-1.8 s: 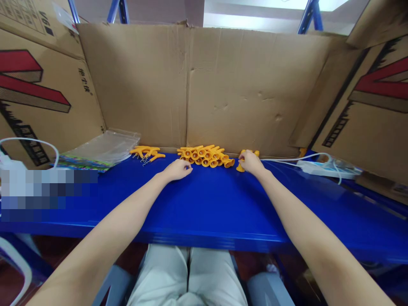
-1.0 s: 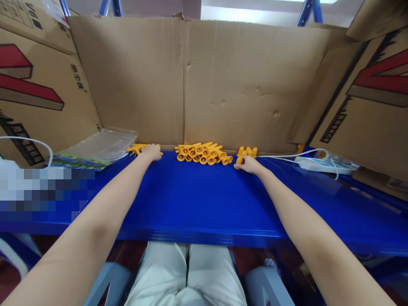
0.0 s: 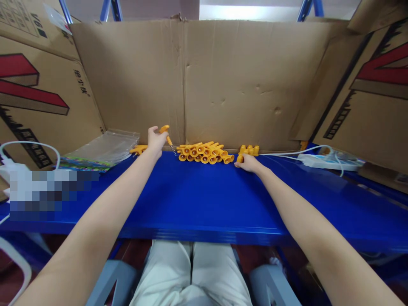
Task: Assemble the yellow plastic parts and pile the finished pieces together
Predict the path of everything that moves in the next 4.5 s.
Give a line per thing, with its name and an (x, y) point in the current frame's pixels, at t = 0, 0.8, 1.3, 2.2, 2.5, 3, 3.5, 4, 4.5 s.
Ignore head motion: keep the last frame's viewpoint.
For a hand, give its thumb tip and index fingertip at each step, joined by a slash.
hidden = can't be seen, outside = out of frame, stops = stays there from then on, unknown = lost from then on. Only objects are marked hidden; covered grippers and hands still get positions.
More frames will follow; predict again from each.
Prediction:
yellow T-handle corkscrew: (166, 134) (169, 152) (171, 145) (188, 156) (190, 158) (193, 157) (190, 158) stops
yellow bell-shaped plastic sleeve: (239, 161) (238, 160) (237, 152) (219, 153) (212, 156) (211, 157) (216, 157) (214, 159) (209, 159)
left hand: (167, 135)/(159, 127) (170, 147)/(165, 142) (170, 145)/(166, 135) (184, 152)/(185, 141) (188, 154)/(189, 144) (199, 160)/(197, 157) (185, 161)/(185, 157) (188, 164)/(189, 160) (190, 164)/(189, 159)
right hand: (235, 163)/(238, 161) (233, 164)/(237, 160) (234, 156)/(235, 153) (221, 157)/(216, 152) (214, 159)/(209, 154) (210, 161)/(207, 160) (218, 161)/(214, 155) (215, 162)/(210, 157) (209, 165)/(204, 151)

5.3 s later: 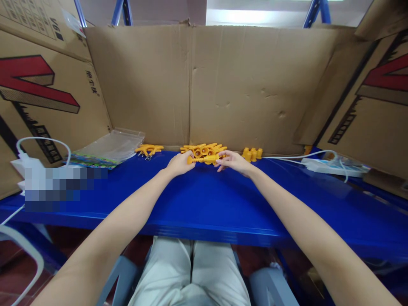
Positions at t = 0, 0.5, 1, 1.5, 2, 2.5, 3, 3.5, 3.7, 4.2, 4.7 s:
right hand: (213, 160)/(217, 158) (216, 151)/(217, 163) (215, 151)/(219, 165) (214, 162)/(214, 154) (214, 159)/(218, 163) (215, 151)/(216, 162) (214, 154)/(218, 164) (214, 156)/(212, 158) (213, 159)/(213, 160) (222, 150)/(217, 155) (215, 162)/(213, 157)

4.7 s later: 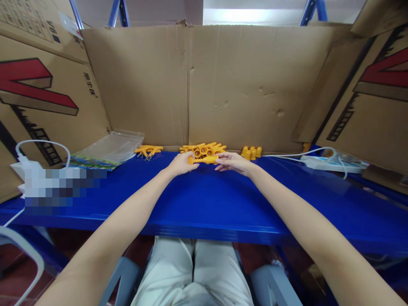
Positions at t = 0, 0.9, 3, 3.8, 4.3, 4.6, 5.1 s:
yellow T-handle corkscrew: (195, 161) (207, 133) (208, 142) stops
yellow bell-shaped plastic sleeve: (212, 159) (223, 132) (211, 146) stops
yellow T-handle corkscrew: hidden (154, 149) (154, 149) (154, 150) (159, 152) (164, 153) (168, 137)
left hand: (198, 165)/(194, 162) (191, 157)/(189, 151) (195, 168)/(194, 171) (160, 156)/(159, 152) (160, 157)/(158, 154) (169, 154)/(162, 151) (172, 135)/(172, 138)
right hand: (214, 161)/(212, 156) (220, 135)/(225, 129) unknown

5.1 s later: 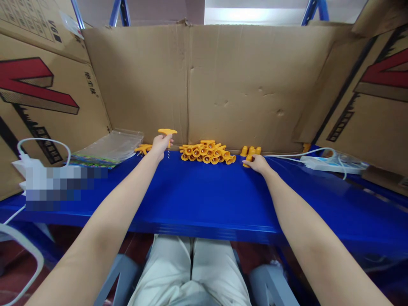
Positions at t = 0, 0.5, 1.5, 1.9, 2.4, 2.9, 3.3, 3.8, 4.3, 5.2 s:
yellow T-handle corkscrew: (168, 137) (175, 152) (181, 162) (186, 158) (187, 159) (188, 159) (190, 160) stops
yellow bell-shaped plastic sleeve: (248, 161) (248, 161) (247, 161) (246, 158) (216, 158) (216, 158) (210, 159) stops
left hand: (172, 135)/(172, 138) (179, 147)/(178, 145) (179, 166)/(182, 162) (184, 163)/(185, 158) (186, 163)/(187, 159) (186, 164)/(187, 159) (190, 164)/(190, 160) stops
right hand: (242, 162)/(247, 163) (242, 162)/(247, 162) (242, 162)/(247, 163) (242, 163)/(245, 158) (218, 161)/(214, 156) (219, 162)/(215, 156) (208, 163)/(205, 157) (212, 163)/(212, 156) (211, 161)/(213, 154) (213, 147)/(216, 164)

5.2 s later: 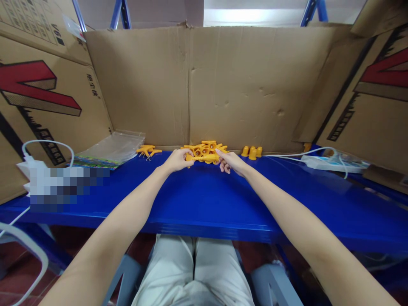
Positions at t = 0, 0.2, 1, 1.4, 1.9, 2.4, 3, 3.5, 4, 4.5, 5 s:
left hand: (192, 162)/(192, 159) (192, 162)/(192, 158) (196, 162)/(191, 159) (196, 162)/(191, 159) (197, 162)/(191, 159) (198, 161)/(193, 158) (200, 164)/(197, 158) stops
right hand: (214, 147)/(217, 163) (212, 152)/(214, 160) (212, 155)/(216, 163) (212, 155)/(215, 163) (211, 162)/(209, 157) (212, 163)/(209, 158) (214, 164)/(217, 166) (209, 163)/(211, 159) (210, 158)/(214, 165) (209, 163)/(211, 160) (210, 160)/(217, 166)

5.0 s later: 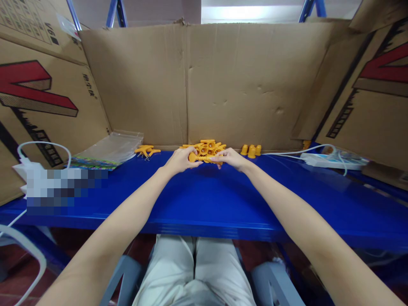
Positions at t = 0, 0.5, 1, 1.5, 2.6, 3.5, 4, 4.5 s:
yellow T-handle corkscrew: (196, 157) (196, 158) (193, 158) (193, 157) (193, 139) (191, 144) stops
yellow bell-shaped plastic sleeve: (214, 159) (214, 160) (210, 159) (209, 157) (196, 146) stops
left hand: (200, 163)/(196, 155) (201, 164)/(197, 155) (196, 163)/(191, 156) (197, 162)/(192, 155) (173, 152)/(173, 152) (177, 156)/(178, 158) (179, 157)/(180, 160) (181, 162)/(182, 161)
right hand: (209, 159)/(216, 165) (209, 153)/(208, 164) (212, 152)/(216, 155) (211, 154)/(215, 154) (194, 148)/(189, 143) (248, 153)/(248, 147) (243, 158)/(246, 157) (243, 161)/(246, 159)

